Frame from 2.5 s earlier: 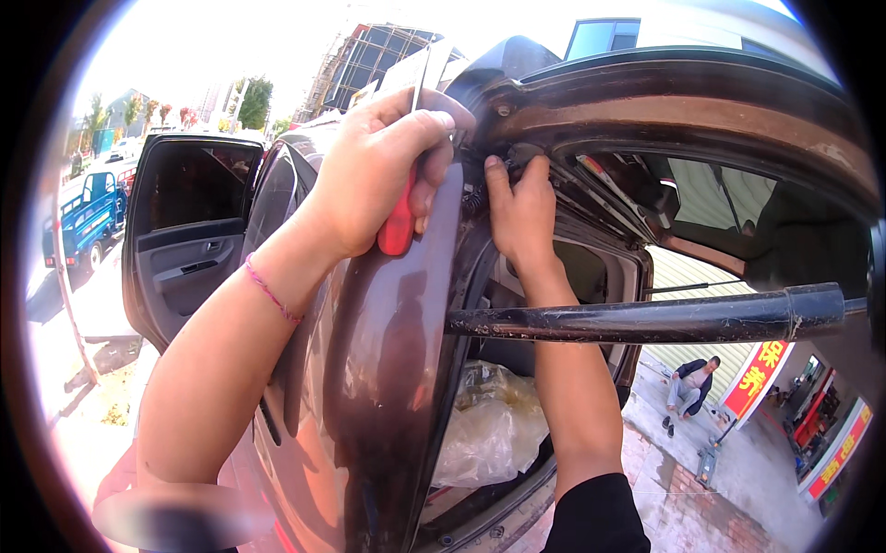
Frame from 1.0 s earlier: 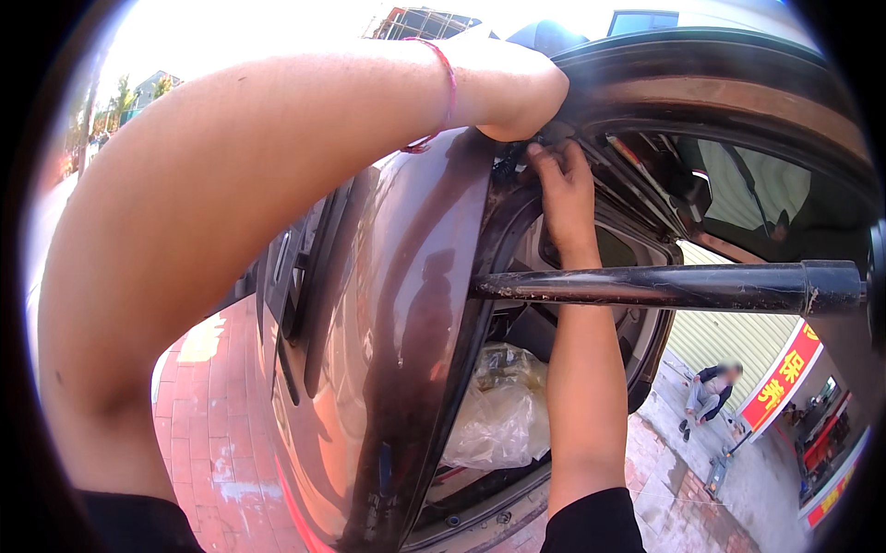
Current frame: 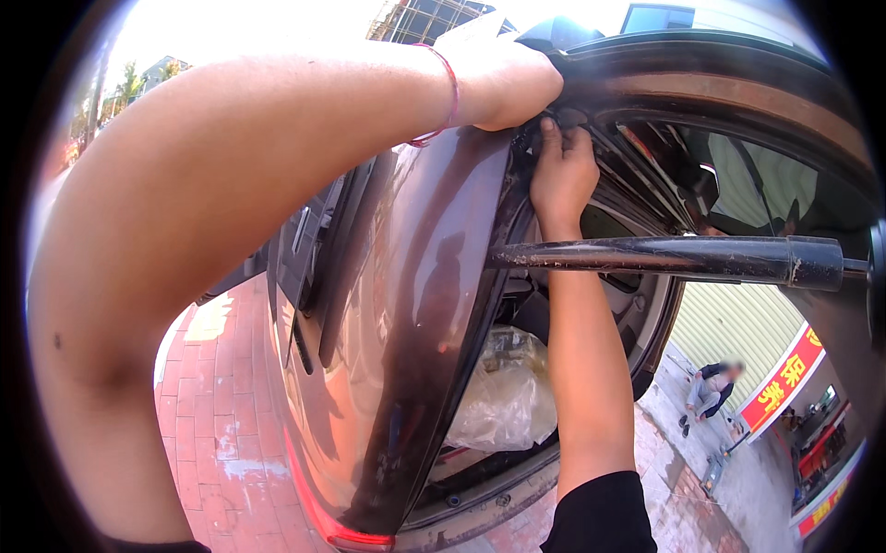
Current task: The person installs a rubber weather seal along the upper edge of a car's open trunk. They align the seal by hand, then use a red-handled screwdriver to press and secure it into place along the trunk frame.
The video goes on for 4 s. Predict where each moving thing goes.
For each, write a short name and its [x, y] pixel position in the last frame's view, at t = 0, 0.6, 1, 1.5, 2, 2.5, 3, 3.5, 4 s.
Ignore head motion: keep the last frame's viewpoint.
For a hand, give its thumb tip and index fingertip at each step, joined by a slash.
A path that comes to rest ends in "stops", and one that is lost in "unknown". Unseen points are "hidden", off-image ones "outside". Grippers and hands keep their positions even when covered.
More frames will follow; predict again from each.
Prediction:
red-handled screwdriver: hidden hidden hidden [543, 464] [594, 183] [569, 131] [578, 198] [556, 156] [564, 154]
left hand: [518, 104]/[512, 99] [508, 105]/[515, 100] [500, 110]/[512, 94] [537, 401]/[532, 374] [546, 109]/[526, 87] [530, 105]/[513, 88] [533, 104]/[516, 88] [526, 105]/[509, 87] [521, 99]/[513, 75]
right hand: [546, 119]/[556, 138] [545, 115]/[553, 131] [544, 117]/[558, 128] [523, 436]/[512, 392] [594, 203]/[598, 166] [567, 159]/[567, 127] [576, 216]/[576, 183] [551, 177]/[554, 148] [566, 173]/[556, 148]

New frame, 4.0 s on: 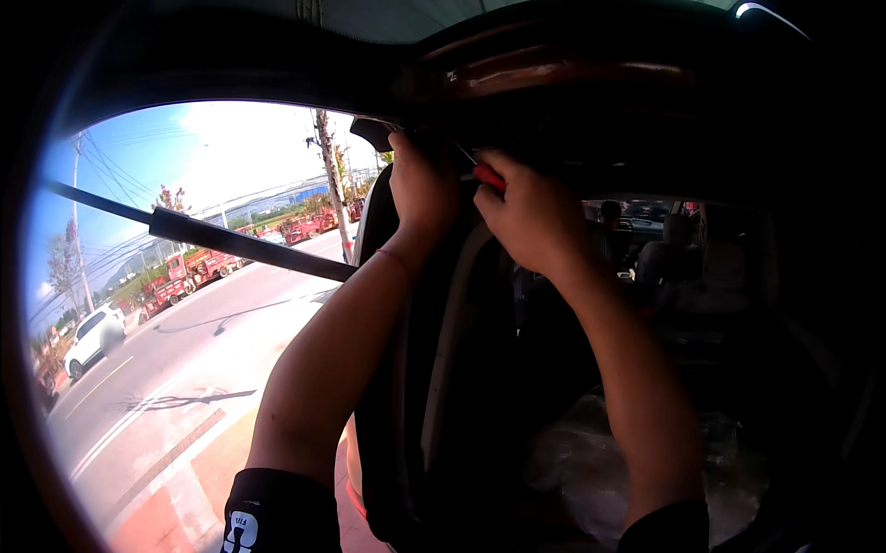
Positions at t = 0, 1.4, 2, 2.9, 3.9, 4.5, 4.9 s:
red-handled screwdriver: [482, 171] [443, 185] [458, 189] [446, 225] [318, 455] [413, 515] [400, 480]
left hand: [446, 145]/[415, 137] [442, 142]/[410, 137] [445, 144]/[418, 146] [428, 176]/[425, 170] [306, 456]/[318, 462] [396, 521]/[420, 527] [395, 493]/[412, 495]
right hand: [478, 191]/[484, 169] [434, 204]/[442, 175] [458, 211]/[459, 198] [435, 258]/[449, 205] [483, 119]/[526, 131] [457, 159]/[471, 153] [432, 211]/[438, 177]

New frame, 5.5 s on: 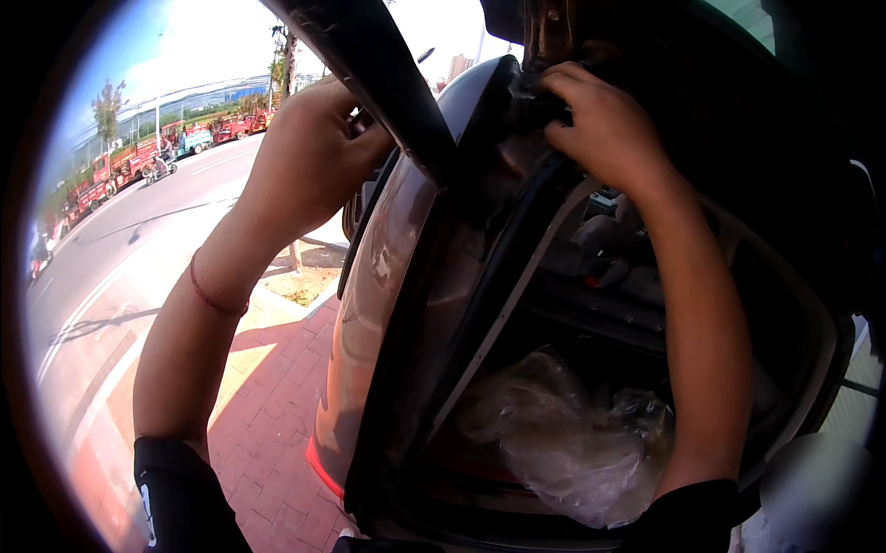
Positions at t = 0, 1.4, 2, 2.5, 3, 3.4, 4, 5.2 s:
red-handled screwdriver: [363, 115] hidden hidden hidden [322, 150] [528, 369] [550, 142] [525, 118]
left hand: [396, 132]/[394, 118] [465, 79]/[476, 42] [458, 121]/[443, 78] [459, 112]/[451, 69] [350, 66]/[381, 95] [518, 295]/[510, 295] [468, 88]/[452, 69] [491, 81]/[487, 69]
right hand: [561, 120]/[545, 79] [547, 120]/[541, 93] [509, 125]/[523, 96] [525, 108]/[528, 82] [569, 169]/[568, 138] [501, 442]/[515, 365] [558, 160]/[541, 141] [569, 139]/[552, 98]

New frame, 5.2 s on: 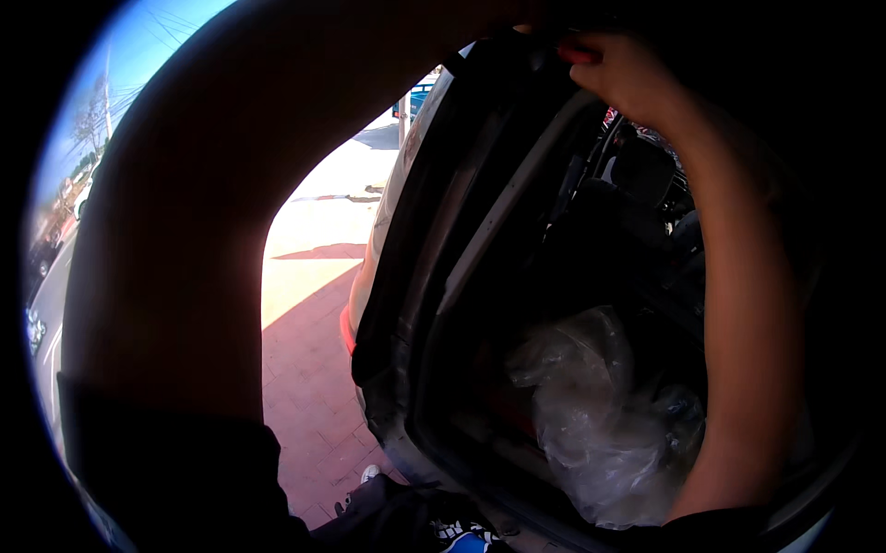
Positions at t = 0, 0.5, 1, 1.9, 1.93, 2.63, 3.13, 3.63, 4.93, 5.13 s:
red-handled screwdriver: [572, 54] [622, 80] [596, 42] [585, 35] [584, 35] [585, 50] [587, 58] hidden [596, 77] [597, 79]
left hand: [564, 30]/[562, 20] [600, 104]/[584, 69] [598, 95]/[585, 66] [599, 92]/[589, 62] [599, 93]/[589, 61] [587, 110]/[576, 65] [589, 109]/[575, 65] [598, 119]/[586, 76] [566, 119]/[565, 70] [562, 119]/[559, 68]
right hand: [608, 73]/[602, 42] [631, 97]/[620, 62] [610, 49]/[589, 25] [589, 41]/[577, 23] [589, 40]/[577, 22] [582, 60]/[575, 38] [589, 67]/[580, 41] [561, 75]/[563, 59] [595, 84]/[595, 70] [592, 89]/[593, 69]

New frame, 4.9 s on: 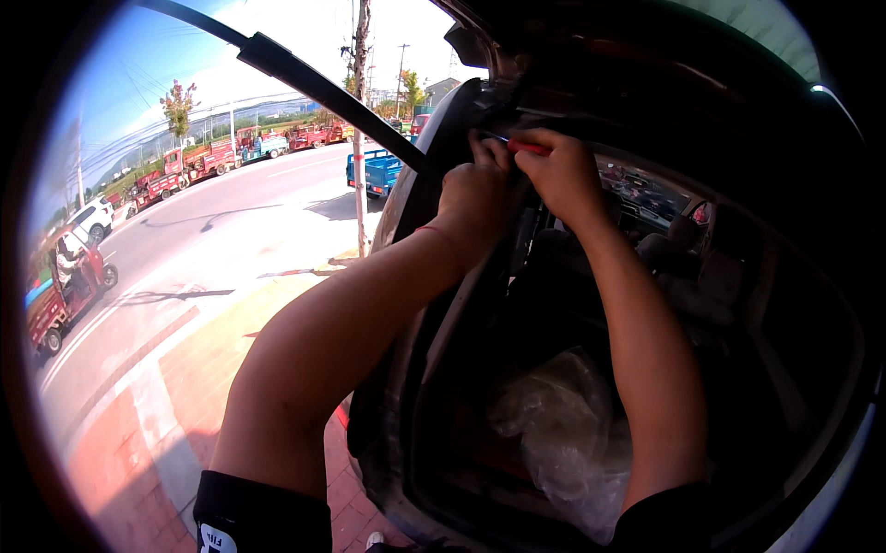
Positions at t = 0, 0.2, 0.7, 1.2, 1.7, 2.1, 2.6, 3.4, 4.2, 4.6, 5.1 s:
red-handled screwdriver: [518, 145] [518, 147] [516, 147] [531, 135] [486, 129] [362, 123] [296, 131] [312, 99] [261, 119] [310, 161] [242, 109]
left hand: [495, 187]/[490, 142] [492, 187]/[484, 140] [487, 195]/[482, 142] [489, 190]/[480, 140] [456, 218]/[446, 156] [327, 317]/[328, 282] [317, 143]/[334, 120] [354, 124]/[371, 103] [328, 139]/[336, 128] [325, 105]/[352, 87] [240, 142]/[274, 134]
right hand: [518, 153]/[515, 138] [515, 157]/[514, 137] [515, 159]/[513, 138] [524, 145]/[520, 121] [492, 147]/[479, 112] [370, 136]/[373, 105] [290, 129]/[302, 111] [287, 11]/[304, 47] [249, 88]/[266, 115] [280, 43]/[283, 121] [306, 124]/[326, 97]

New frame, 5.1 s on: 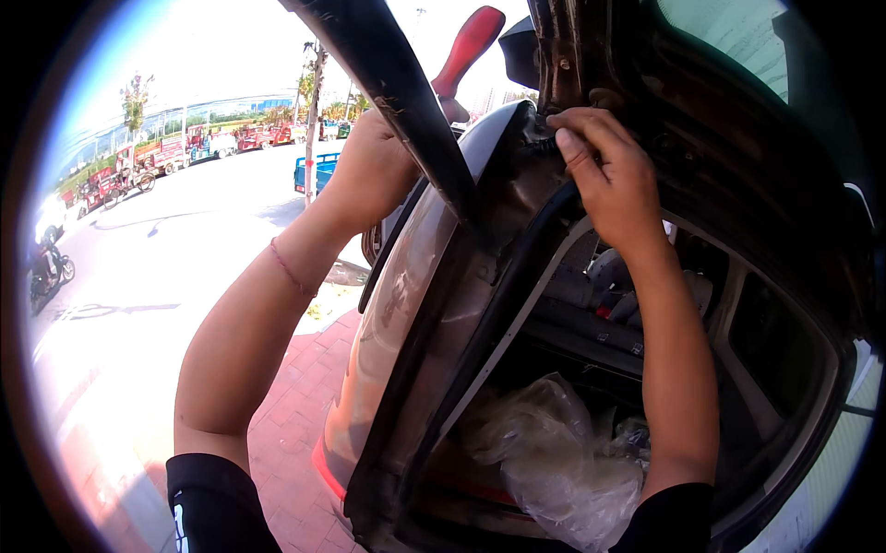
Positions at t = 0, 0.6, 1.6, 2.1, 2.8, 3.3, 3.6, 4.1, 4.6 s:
red-handled screwdriver: [451, 75] [468, 120] [498, 102] [520, 97] [484, 133] [477, 130] [479, 131] [462, 118] [497, 72]
left hand: [465, 113]/[464, 118] [468, 150]/[462, 161] [495, 140]/[477, 131] [494, 143]/[482, 142] [477, 159]/[479, 149] [475, 157]/[475, 145] [476, 158]/[476, 149] [461, 144]/[462, 145] [465, 147]/[462, 147]
right hand: [563, 135]/[559, 114] [537, 162]/[540, 146] [535, 160]/[543, 144] [531, 152]/[546, 136] [543, 156]/[537, 128] [536, 155]/[540, 134] [552, 140]/[551, 137] [536, 137]/[545, 128] [534, 146]/[546, 132]

